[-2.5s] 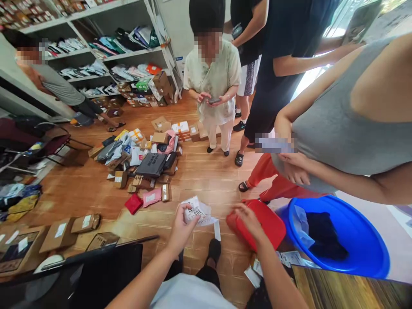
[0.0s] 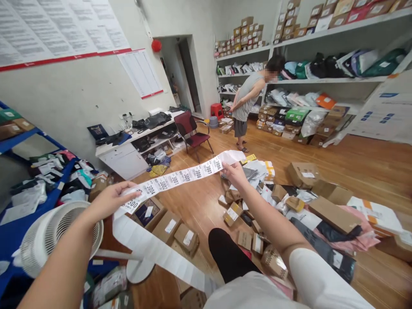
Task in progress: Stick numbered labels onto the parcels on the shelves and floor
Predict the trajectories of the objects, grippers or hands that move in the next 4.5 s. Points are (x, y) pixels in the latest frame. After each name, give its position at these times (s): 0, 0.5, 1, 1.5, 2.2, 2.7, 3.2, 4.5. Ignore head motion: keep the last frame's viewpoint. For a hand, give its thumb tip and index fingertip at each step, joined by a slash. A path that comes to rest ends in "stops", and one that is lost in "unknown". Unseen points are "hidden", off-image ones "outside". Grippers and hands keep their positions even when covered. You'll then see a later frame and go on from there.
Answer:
strip of numbered labels: (164, 183) (160, 124) (166, 118) (186, 105) (200, 94) (215, 89) (221, 87) (245, 82)
left hand: (141, 194)/(139, 192) (153, 95)/(154, 106) (160, 94)/(157, 98) (188, 101)/(187, 102) (200, 91)/(199, 92) (214, 90)/(212, 92) (219, 89)/(219, 90) (241, 85)/(240, 87)
right hand: (223, 162)/(222, 158) (176, 164)/(168, 156) (175, 137)/(175, 136) (188, 114)/(189, 114) (205, 100)/(206, 101) (223, 84)/(222, 87) (226, 85)/(226, 85) (249, 77)/(251, 78)

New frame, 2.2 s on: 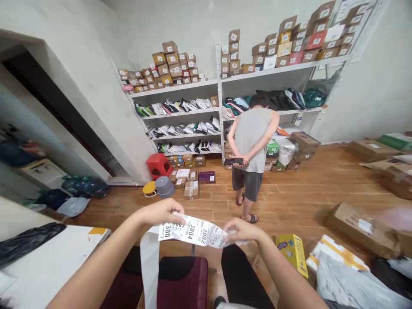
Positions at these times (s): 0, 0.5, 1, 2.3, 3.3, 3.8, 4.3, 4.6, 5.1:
strip of numbered labels: (183, 230) (199, 161) (187, 144) (207, 126) stops
left hand: (187, 226)/(180, 227) (197, 164)/(191, 169) (183, 147)/(182, 150) (203, 131)/(203, 132) (207, 122)/(206, 123) (208, 124)/(208, 124) stops
right hand: (227, 244)/(224, 241) (213, 144)/(212, 150) (200, 139)/(198, 139) (211, 118)/(211, 119) (210, 122)/(210, 124) (211, 126)/(212, 129) (208, 125)/(209, 126) stops

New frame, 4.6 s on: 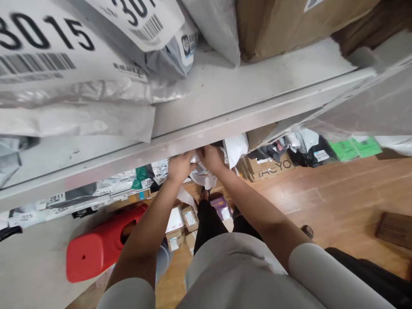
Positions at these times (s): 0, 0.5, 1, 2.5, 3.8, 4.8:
strip of numbered labels: (198, 180) (203, 174) (201, 180) (202, 177) (213, 173) (204, 169)
left hand: (194, 161)/(195, 148) (194, 164)/(194, 149) (193, 165)/(197, 150) (200, 149)/(201, 151) unknown
right hand: (200, 148)/(200, 148) (204, 149)/(208, 150) (206, 154)/(206, 154) (202, 147)/(211, 159) (222, 152)/(216, 148) (209, 144)/(207, 148)

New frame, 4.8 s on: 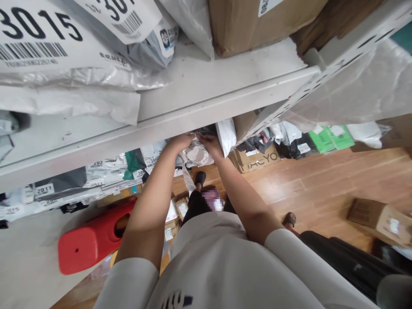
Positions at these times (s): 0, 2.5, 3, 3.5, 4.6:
strip of numbered labels: (193, 159) (199, 156) (196, 157) (209, 164) (222, 158)
large white mailer bag: (226, 136) (226, 136) (226, 136) (226, 136) (215, 134)
left hand: (197, 137)/(195, 141) (204, 136)/(204, 136) unknown
right hand: (198, 135)/(197, 139) (207, 124)/(205, 131) (205, 129)/(205, 139) (215, 159)/(220, 169) (228, 148)/(224, 153)

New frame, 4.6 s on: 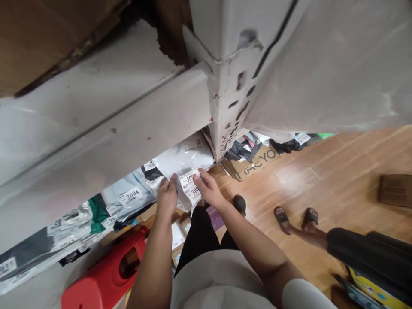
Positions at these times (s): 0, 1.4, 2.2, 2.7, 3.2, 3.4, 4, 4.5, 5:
strip of numbered labels: (189, 192) (186, 201) (240, 269) outside (237, 263) (218, 228) (213, 197) (212, 192) (212, 191)
small white mailer bag: hidden hidden hidden hidden hidden (181, 194) (188, 177) stops
left hand: (175, 175)/(178, 178) (183, 175)/(184, 176) (214, 269)/(216, 268) outside unknown
right hand: (195, 177)/(194, 183) (190, 189)/(199, 192) (250, 242)/(244, 236) (308, 281)/(297, 263) (231, 226)/(233, 224) (216, 206)/(218, 204) (209, 176)/(209, 175) (209, 169)/(209, 170) (210, 171)/(211, 172)

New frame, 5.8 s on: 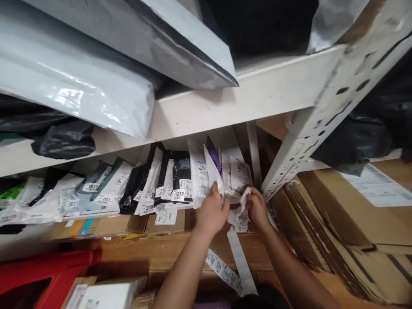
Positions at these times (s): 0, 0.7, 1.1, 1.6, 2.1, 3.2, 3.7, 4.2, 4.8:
strip of numbered labels: (236, 245) (244, 247) (207, 247) (204, 246) (205, 248) (198, 234) (197, 240) (199, 238) (201, 243)
small white mailer bag: (198, 172) (200, 178) (199, 176) (195, 181) (193, 183) (189, 177) stops
purple mailer bag: (213, 157) (210, 161) (202, 164) stops
left hand: (223, 194)/(219, 186) (207, 195)/(210, 191) (203, 199)/(207, 194) (202, 198)/(204, 190) (200, 195)/(201, 184) (191, 193)/(192, 191) (190, 194)/(191, 191) (190, 195)/(190, 189) (194, 177)/(195, 166)
right hand: (247, 197)/(247, 197) (246, 198)/(245, 198) (206, 204)/(204, 210) (203, 203)/(204, 209) (201, 220)/(203, 229) (192, 205)/(191, 210) (192, 213)/(193, 223) (192, 217)/(192, 222) (194, 211)/(195, 214)

